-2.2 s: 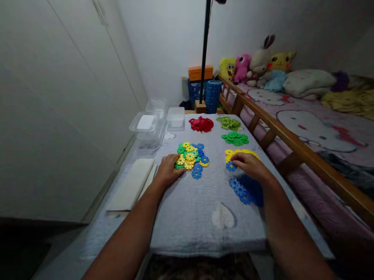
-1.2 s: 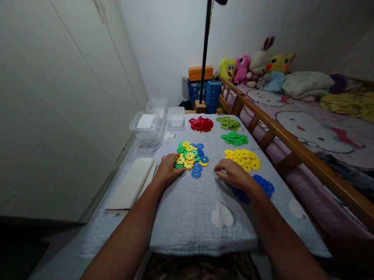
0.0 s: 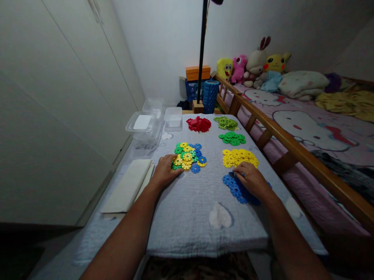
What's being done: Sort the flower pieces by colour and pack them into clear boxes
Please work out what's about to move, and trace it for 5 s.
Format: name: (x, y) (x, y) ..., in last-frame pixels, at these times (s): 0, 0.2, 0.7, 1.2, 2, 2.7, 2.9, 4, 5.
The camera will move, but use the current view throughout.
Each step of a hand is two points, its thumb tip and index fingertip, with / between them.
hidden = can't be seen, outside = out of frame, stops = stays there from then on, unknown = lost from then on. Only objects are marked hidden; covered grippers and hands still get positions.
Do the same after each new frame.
yellow flower piece: hidden hidden hidden hidden (203, 161) (202, 162) (210, 160) (223, 154) (224, 154)
yellow flower piece: (202, 164) (202, 164) (202, 164) (202, 164) (202, 164) (202, 164) (202, 164) (202, 164) (234, 155)
right hand: (236, 172)/(232, 174) (236, 178)/(233, 179) (205, 166)/(204, 162) (204, 161)/(201, 159) (231, 181)/(228, 181) (203, 166)/(203, 161) (211, 164)/(209, 157) (220, 156)/(219, 152) (233, 157)/(230, 151)

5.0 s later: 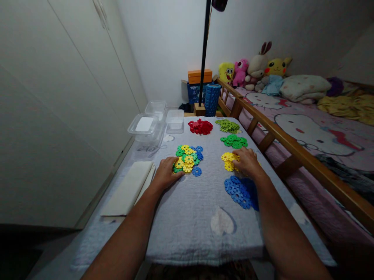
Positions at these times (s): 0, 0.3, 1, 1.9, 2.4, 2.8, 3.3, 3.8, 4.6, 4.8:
blue flower piece: (197, 171) (197, 171) (197, 171) (245, 180) hidden hidden hidden hidden hidden hidden
yellow flower piece: hidden hidden hidden hidden hidden (189, 160) (190, 160) (238, 155) hidden hidden
right hand: (234, 160)/(232, 154) (232, 159)/(231, 153) (196, 177)/(198, 170) (248, 184)/(243, 176) (246, 187)/(241, 178) (199, 170)/(197, 164) (190, 164)/(191, 159) (237, 158)/(235, 151) (217, 160)/(215, 155) (199, 172)/(195, 164)

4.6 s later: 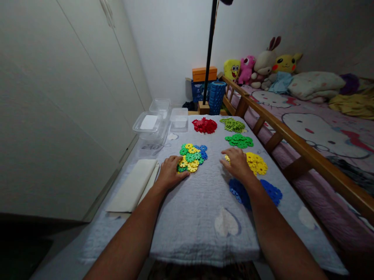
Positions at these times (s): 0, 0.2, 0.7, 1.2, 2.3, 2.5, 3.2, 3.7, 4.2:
yellow flower piece: (194, 164) (194, 164) (193, 166) (194, 167) (196, 175) (196, 175) (215, 161) (242, 157) hidden
right hand: (222, 159)/(220, 154) (203, 171)/(199, 163) (198, 177)/(193, 171) (198, 177)/(195, 173) (196, 180)/(196, 173) (196, 180)/(197, 172) (217, 166)/(213, 158) (242, 159)/(240, 152) (239, 170)/(234, 172)

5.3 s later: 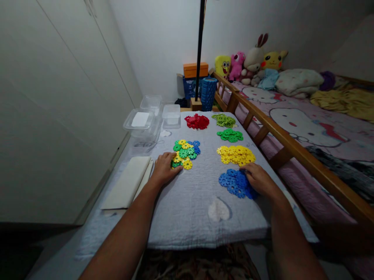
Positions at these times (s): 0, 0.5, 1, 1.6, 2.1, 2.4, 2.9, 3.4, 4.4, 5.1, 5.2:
yellow flower piece: (188, 164) (188, 164) (188, 164) (190, 162) (239, 150) (239, 149) hidden hidden hidden hidden hidden
green flower piece: hidden hidden hidden hidden hidden hidden (188, 153) (189, 155) (191, 158) (193, 163) (193, 163)
right hand: (246, 171)/(238, 170) (237, 171)/(231, 172) (199, 167)/(195, 165) (191, 166)/(189, 159) (238, 152)/(235, 148) (237, 149)/(235, 144) (191, 164)/(186, 157) (188, 165)/(185, 160) (191, 161)/(188, 161) (196, 160)/(193, 159) (195, 162)/(193, 159)

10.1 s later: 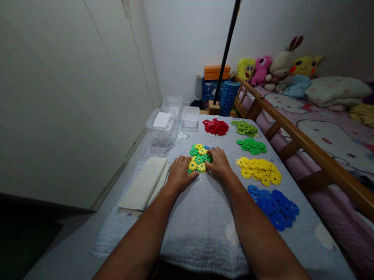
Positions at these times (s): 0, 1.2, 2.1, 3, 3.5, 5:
green flower piece: (209, 159) (237, 142) hidden hidden hidden hidden
yellow flower piece: (199, 146) (199, 146) (209, 146) hidden hidden hidden
yellow flower piece: hidden (202, 151) (202, 151) (202, 151) (202, 151) (248, 162)
right hand: (207, 161)/(206, 155) (234, 143)/(233, 139) (210, 149)/(206, 143) (232, 162)/(227, 156) (200, 153)/(203, 149) (247, 165)/(244, 159)

